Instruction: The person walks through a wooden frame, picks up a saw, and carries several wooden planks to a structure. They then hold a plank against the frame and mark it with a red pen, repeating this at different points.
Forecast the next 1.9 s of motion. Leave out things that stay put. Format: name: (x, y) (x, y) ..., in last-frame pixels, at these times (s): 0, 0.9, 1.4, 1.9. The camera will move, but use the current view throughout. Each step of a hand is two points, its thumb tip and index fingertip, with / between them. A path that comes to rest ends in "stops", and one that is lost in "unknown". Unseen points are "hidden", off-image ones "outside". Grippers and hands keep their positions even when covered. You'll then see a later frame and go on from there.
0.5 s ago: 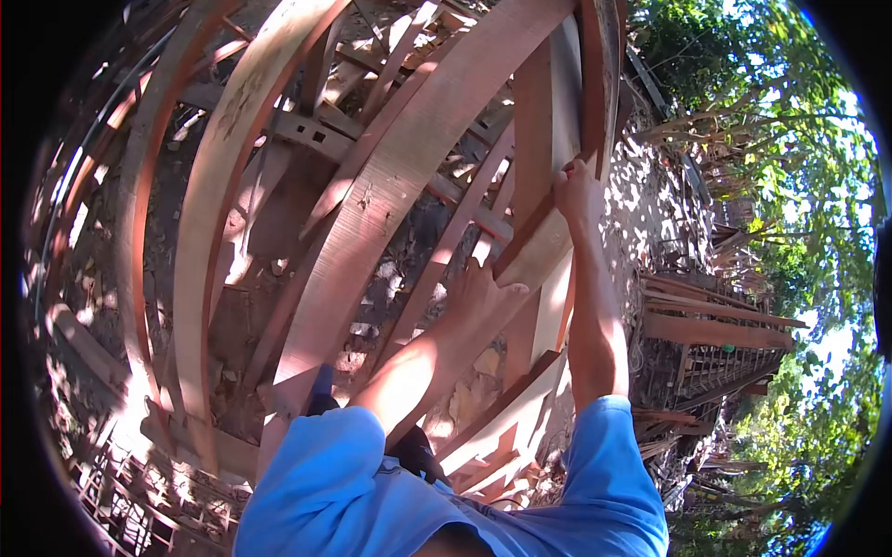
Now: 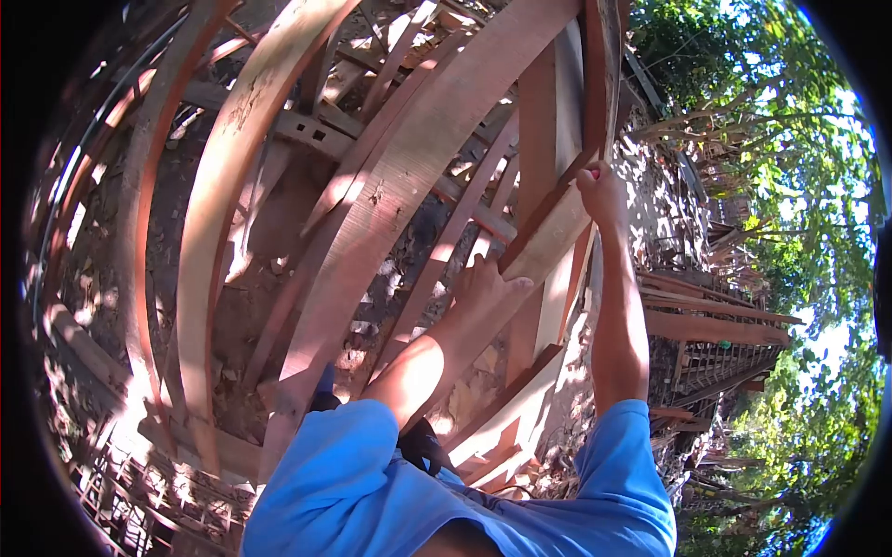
red marking pen with white tip: (594, 174) (594, 55) (594, 50) (575, 30)
left hand: (524, 281)/(490, 251) (471, 91)/(442, 80) stops
right hand: (577, 172)/(582, 171) (590, 51)/(595, 55) (591, 44)/(599, 54) (567, 28)/(577, 38)

